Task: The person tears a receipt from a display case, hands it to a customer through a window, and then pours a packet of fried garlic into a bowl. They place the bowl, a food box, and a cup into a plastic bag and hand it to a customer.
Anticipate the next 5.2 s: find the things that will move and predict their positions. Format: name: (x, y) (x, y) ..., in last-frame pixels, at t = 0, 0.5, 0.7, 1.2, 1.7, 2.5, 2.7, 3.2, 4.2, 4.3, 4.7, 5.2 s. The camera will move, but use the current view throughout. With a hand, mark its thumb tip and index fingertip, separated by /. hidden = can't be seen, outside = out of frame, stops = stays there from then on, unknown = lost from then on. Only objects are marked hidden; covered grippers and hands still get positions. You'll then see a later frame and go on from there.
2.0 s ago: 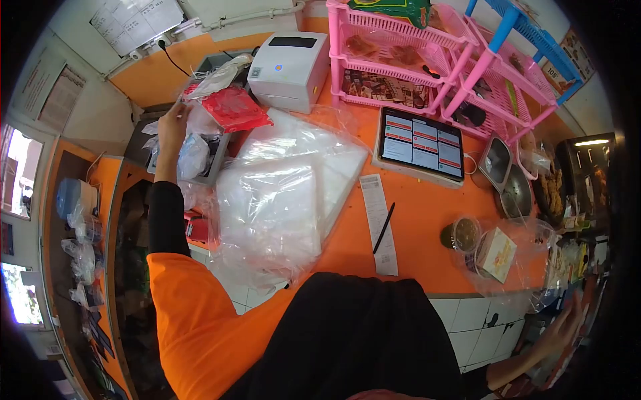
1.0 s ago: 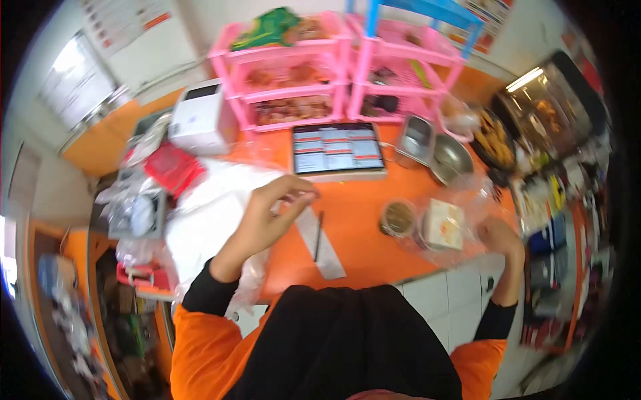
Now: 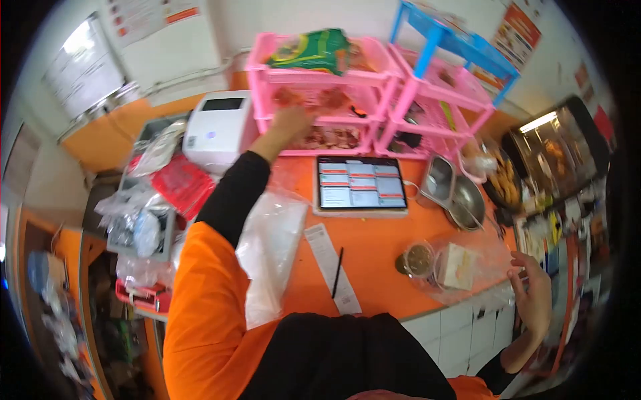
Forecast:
white and yellow food box: (458, 266) (458, 266) (458, 266) (458, 266) (458, 266) (458, 266) (458, 266) (458, 266) (460, 264) (460, 264) (476, 265) (451, 264)
large clear plastic bag: (471, 262) (514, 278) (522, 284) (534, 295) (492, 271) (495, 273) (492, 272) (490, 272) (476, 263) (476, 267) (482, 289) (468, 302)
wrapped black straw: hidden hidden hidden (529, 258) (461, 268) (515, 275) (515, 275) (515, 275) hidden hidden hidden hidden
left hand: (309, 125)/(306, 117) (294, 115)/(295, 105) (290, 120)/(283, 116) (527, 270)/(538, 251) (495, 249)/(497, 231) (470, 280)/(478, 264) (471, 279)/(481, 263) (466, 281)/(479, 271) (470, 280)/(472, 252) (472, 276)/(475, 251) (480, 284)/(487, 265) (446, 276)/(451, 250)
right hand: (515, 273)/(518, 254) (539, 303)/(545, 286) (540, 302)/(546, 287) (530, 274)/(539, 257) (477, 273)/(476, 270) (523, 292)/(537, 259) (485, 284)/(492, 270) (497, 278)/(493, 271) (473, 266)/(477, 251) (474, 272)/(479, 253) (482, 303)/(488, 283) (469, 298)/(483, 281)

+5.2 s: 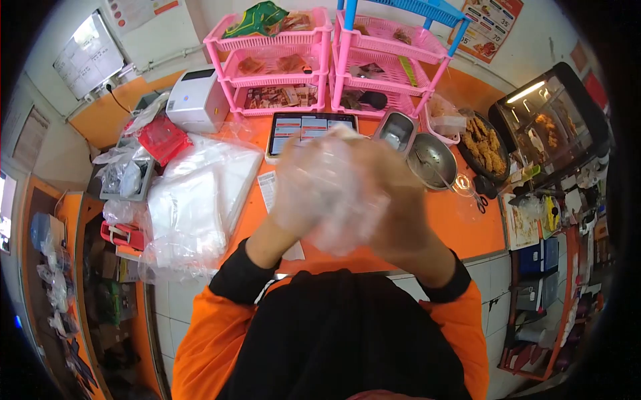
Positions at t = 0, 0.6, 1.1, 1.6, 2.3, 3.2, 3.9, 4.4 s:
white and yellow food box: (335, 165) (295, 186) (328, 203) (324, 181) (329, 197) stops
round takeaway bowl: hidden (302, 200) hidden hidden hidden hidden hidden (330, 216)
large clear plastic bag: (330, 190) (276, 194) (326, 203) (302, 186) (341, 209) (332, 194) (327, 207) (330, 191)
left hand: (340, 185)/(335, 151) (285, 192)/(279, 178) (324, 191)/(323, 182) (334, 210)/(331, 190) (335, 209)/(339, 194) (323, 207)/(321, 191) (317, 203)/(317, 187) (320, 201)/(309, 194)
right hand: (343, 193)/(348, 164) (333, 202)/(340, 157) (367, 205)/(367, 171) (317, 204)/(317, 185) (393, 135)/(391, 134) (411, 124)/(408, 119) (343, 203)/(340, 196) (336, 205)/(335, 198)

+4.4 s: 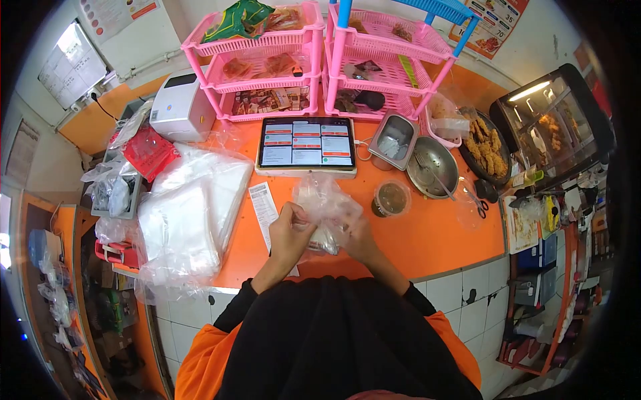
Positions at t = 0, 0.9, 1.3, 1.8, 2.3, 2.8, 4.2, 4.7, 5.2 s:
large clear plastic bag: (324, 210) (322, 207) (320, 207) (328, 201) (332, 198) (327, 200) stops
small clear plastic bag: hidden hidden hidden hidden hidden hidden (133, 197) (147, 198) (127, 168)
left hand: (314, 222)/(302, 215) (321, 221)/(316, 215) (319, 221)/(313, 216) (327, 215)/(321, 209) (324, 222)/(320, 214) (326, 218)/(320, 210) (113, 218)/(117, 217) (137, 212)/(125, 181) (112, 200)/(106, 178)
right hand: (330, 225)/(330, 217) (335, 220)/(333, 214) (330, 220)/(331, 213) (336, 221)/(336, 215) (333, 216)/(335, 212) (336, 221)/(331, 222) (138, 196)/(138, 196) (146, 203)/(144, 202) (139, 152)/(138, 152)

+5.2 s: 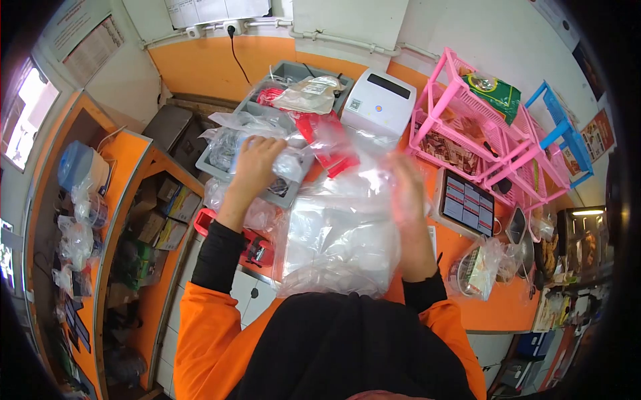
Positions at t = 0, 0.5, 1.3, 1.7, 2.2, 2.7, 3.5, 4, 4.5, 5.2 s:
small clear plastic bag: (356, 160) (348, 214) (435, 260) (468, 310) (506, 324) (518, 315) (529, 300) (527, 296) (524, 304) (521, 301)
blue-printed pack of plastic bags: (270, 158) (253, 159) stops
left hand: (271, 174)/(282, 144) (336, 206)/(338, 193) (425, 270)/(423, 269) (472, 314)/(471, 306) (505, 313)/(505, 314) (512, 314)/(515, 312) (518, 303)/(520, 303) (523, 292)/(523, 289) (522, 294)/(530, 289) (517, 289)/(518, 283)
right hand: (395, 157)/(388, 154) (332, 278)/(333, 269) (436, 266)/(439, 251) (467, 310)/(472, 307) (512, 323)/(510, 329) (523, 316)/(523, 313) (533, 304)/(535, 302) (522, 310)/(523, 306) (527, 307)/(528, 310) (534, 303)/(534, 291)

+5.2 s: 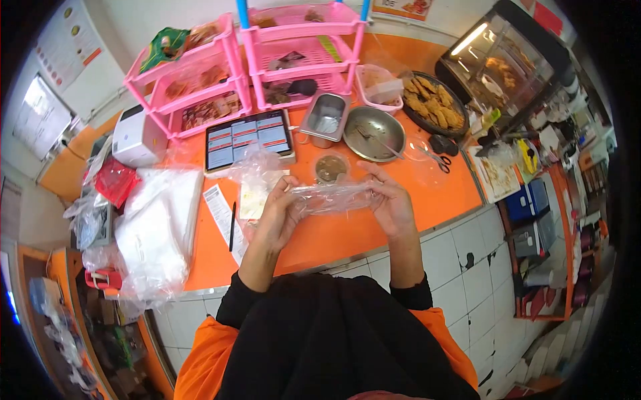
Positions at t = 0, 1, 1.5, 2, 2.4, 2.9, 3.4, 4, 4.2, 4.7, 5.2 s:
lidded cup of green drink: (330, 170) (330, 170) (384, 200) (356, 210) (352, 220) stops
small clear plastic bag: (334, 198) (318, 216) (332, 209) (336, 217) (348, 225) (353, 214) (356, 208) (373, 203) (370, 205) (374, 222) (372, 214)
left hand: (299, 189)/(296, 180) (294, 224)/(285, 213) (316, 207)/(326, 210) (321, 204)/(329, 205) (341, 214)/(340, 208) (351, 214)/(348, 192) (377, 186)/(378, 189) (389, 177)/(386, 188) (382, 182)/(377, 186) (376, 210)/(382, 200) (363, 218)/(366, 213)
right hand: (371, 185)/(361, 169) (326, 188)/(330, 146) (393, 198)/(395, 174) (345, 222)/(367, 187) (367, 229)/(365, 201) (382, 206)/(381, 175) (389, 179)/(386, 164) (398, 190)/(397, 186) (384, 207)/(390, 203) (371, 215)/(372, 195) (390, 198)/(382, 193)

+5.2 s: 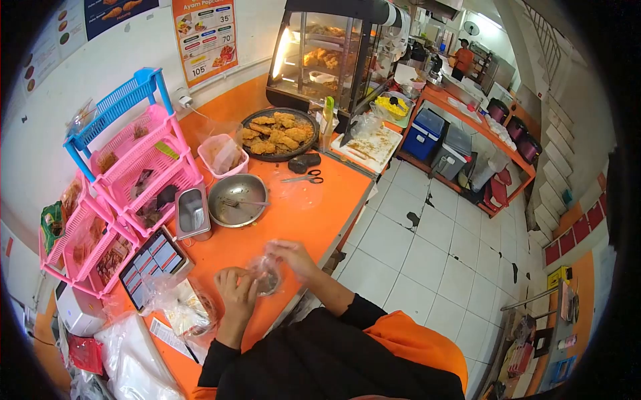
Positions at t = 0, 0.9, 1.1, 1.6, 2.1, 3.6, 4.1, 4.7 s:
white and yellow food box: (185, 308) (185, 308) (185, 308) (185, 308) (184, 345) hidden outside outside
large clear plastic bag: (180, 304) (180, 304) (180, 304) (180, 304) (172, 340) (145, 381) stops
lidded cup of green drink: (263, 278) (263, 278) (263, 278) (224, 336) (176, 362) (156, 393) stops
small clear plastic bag: (262, 272) (262, 278) (250, 286) (196, 344) (160, 363) (156, 388) stops
paper receipt: (172, 339) (172, 339) (172, 339) (172, 339) (172, 339) (84, 384) hidden hidden
left hand: (256, 280)/(254, 276) (257, 281)/(251, 271) (241, 284)/(237, 279) (170, 346)/(174, 345) (148, 367)/(143, 368) outside unknown
right hand: (270, 248)/(263, 248) (259, 266)/(258, 261) (254, 266)/(253, 265) (168, 283)/(168, 277) (162, 344)/(147, 346) (87, 383)/(77, 370) outside outside

